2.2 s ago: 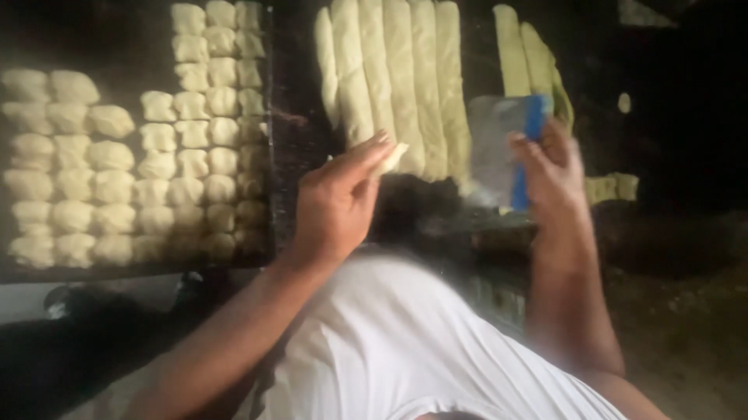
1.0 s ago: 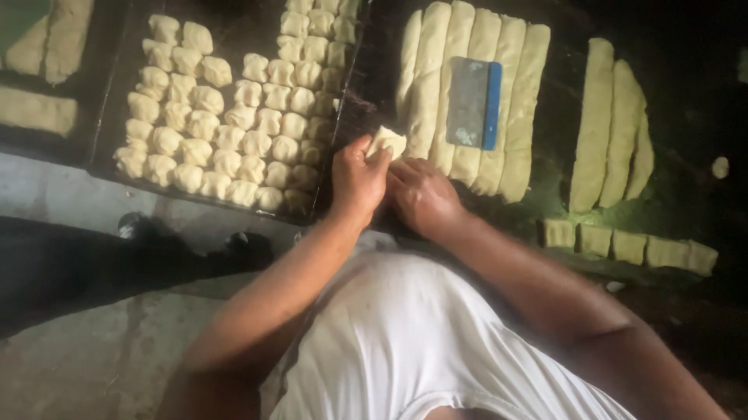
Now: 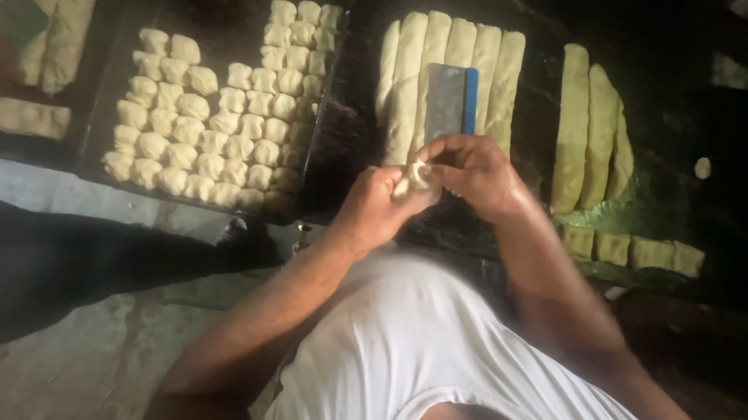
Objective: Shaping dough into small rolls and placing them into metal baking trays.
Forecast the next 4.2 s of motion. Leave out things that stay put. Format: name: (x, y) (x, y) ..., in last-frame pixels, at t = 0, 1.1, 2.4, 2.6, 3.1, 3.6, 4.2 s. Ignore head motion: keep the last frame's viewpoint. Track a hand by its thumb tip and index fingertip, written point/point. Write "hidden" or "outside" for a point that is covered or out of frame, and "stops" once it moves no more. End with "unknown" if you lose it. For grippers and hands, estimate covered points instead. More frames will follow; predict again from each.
cut dough piece: (414, 178) (436, 200) (430, 208) (425, 206) (246, 62) hidden hidden
left hand: (423, 194)/(424, 192) (440, 211)/(435, 192) (330, 165)/(329, 137) (251, 166)/(248, 141) (183, 176)/(165, 155) (235, 72)/(237, 68) (297, 95)/(301, 70)
right hand: (426, 173)/(424, 156) (442, 176)/(441, 169) (442, 206)/(437, 187) (421, 208)/(419, 197) (240, 74)/(241, 54) (363, 77)/(347, 64) (593, 206)/(582, 191)

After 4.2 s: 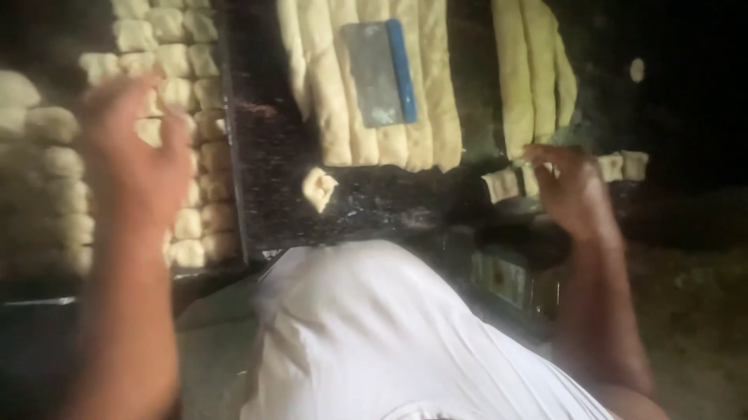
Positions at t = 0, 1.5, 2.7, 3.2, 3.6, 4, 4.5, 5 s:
cut dough piece: (500, 184) (320, 181) (359, 193) (344, 191) (304, 188) (227, 189) hidden hidden
torn lump of dough: (318, 188) (346, 216) hidden hidden hidden (281, 217) stops
left hand: (171, 114)/(164, 82) (295, 196)/(296, 183) (342, 228)/(334, 219) (319, 219)/(326, 194) (262, 211)/(267, 195) (182, 234)/(127, 185) (49, 206)/(22, 189) (68, 41)/(73, 31)
right hand: (543, 160)/(531, 146) (358, 225)/(356, 215) (354, 203)/(343, 182) (348, 221)/(338, 212) (294, 215)/(294, 219) (174, 200)/(186, 194) (125, 26)/(119, 22) (328, 123)/(323, 117)

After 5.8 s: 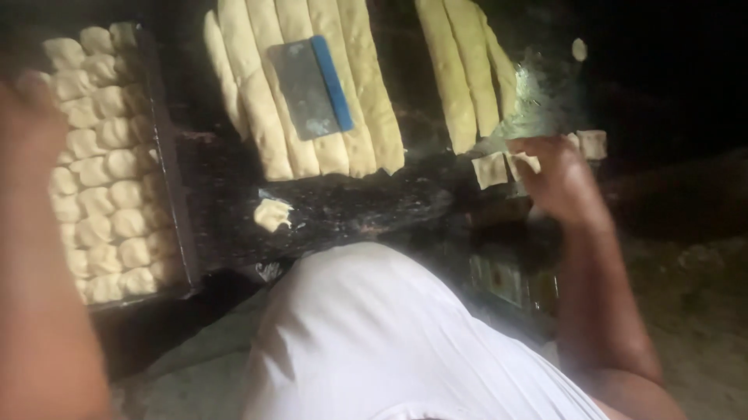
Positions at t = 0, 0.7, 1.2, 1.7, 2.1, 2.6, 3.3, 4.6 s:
cut dough piece: (490, 170) (217, 209) (267, 197) (301, 194) (309, 203) (317, 197) (267, 195) hidden
torn lump of dough: (272, 213) (244, 238) (263, 250) stops
left hand: (40, 84)/(19, 67) (212, 229)/(210, 224) (241, 222)/(229, 206) (287, 231)/(281, 218) (266, 218)/(280, 208) (282, 240)/(265, 228) (219, 242)/(220, 221) (28, 335)/(12, 325)
right hand: (513, 153)/(509, 142) (270, 240)/(255, 223) (330, 251)/(319, 246) (277, 210)/(277, 193) (299, 237)/(283, 216) (291, 213)/(278, 195) (213, 237)/(176, 224) unknown

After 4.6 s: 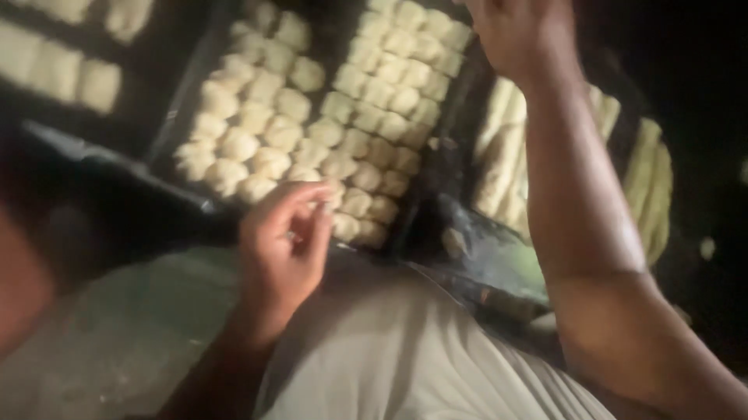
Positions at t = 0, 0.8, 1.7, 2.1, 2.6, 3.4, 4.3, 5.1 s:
cut dough piece: hidden (674, 310) (545, 275) (560, 282) (531, 273) (433, 228) hidden hidden
left hand: (331, 206)/(330, 191) (511, 256)/(517, 237) (490, 244)/(493, 231) (515, 275)/(509, 238) (488, 243)/(488, 231) (364, 226)/(368, 192) (257, 236)/(253, 211) (321, 227)/(329, 206)

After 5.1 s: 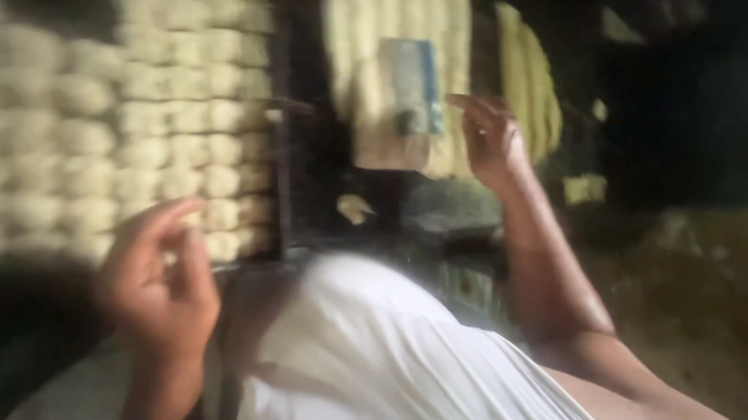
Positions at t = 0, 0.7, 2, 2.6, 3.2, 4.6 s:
cut dough piece: (576, 189) (558, 196) (391, 218) (333, 206) (376, 189) (286, 201)
small dough scrap: hidden hidden (497, 223) (342, 155) stops
left hand: (197, 227)/(195, 202) (468, 223)/(470, 189) (396, 235)/(383, 242) (335, 231)/(314, 209) (383, 198)/(386, 183) (272, 238)/(231, 189)
right hand: (472, 115)/(459, 101) (574, 200)/(581, 181) (504, 237)/(500, 223) (368, 202)/(358, 186) (397, 227)/(403, 219) (300, 196)/(290, 183)

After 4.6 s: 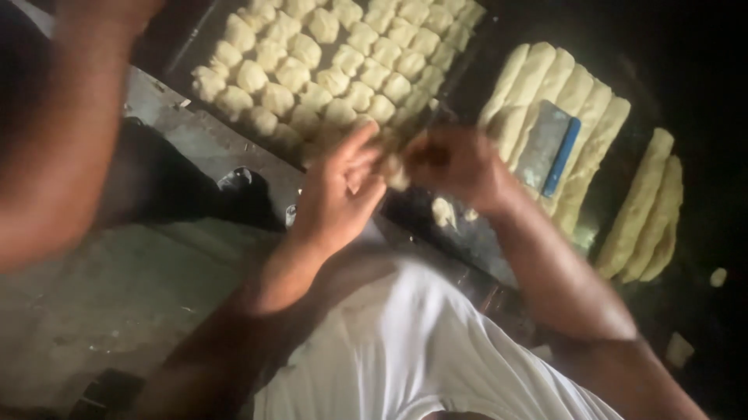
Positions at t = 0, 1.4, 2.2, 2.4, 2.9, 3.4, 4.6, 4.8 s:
cut dough piece: (679, 349) (679, 349) (611, 322) (566, 270) (520, 248) (500, 245) (448, 185) (441, 190)
left hand: (383, 182)/(376, 132) (388, 183)/(400, 167) (589, 302)/(598, 275) (576, 290)/(573, 278) (536, 244)/(533, 227) (505, 248)/(511, 206) (456, 196)/(458, 172) (448, 200)/(450, 181)
right hand: (414, 168)/(411, 156) (620, 214)/(616, 200) (652, 336)/(666, 311) (595, 293)/(593, 263) (532, 267)/(535, 255) (516, 228)/(522, 221) (445, 240)/(451, 228) (456, 249)/(458, 239)

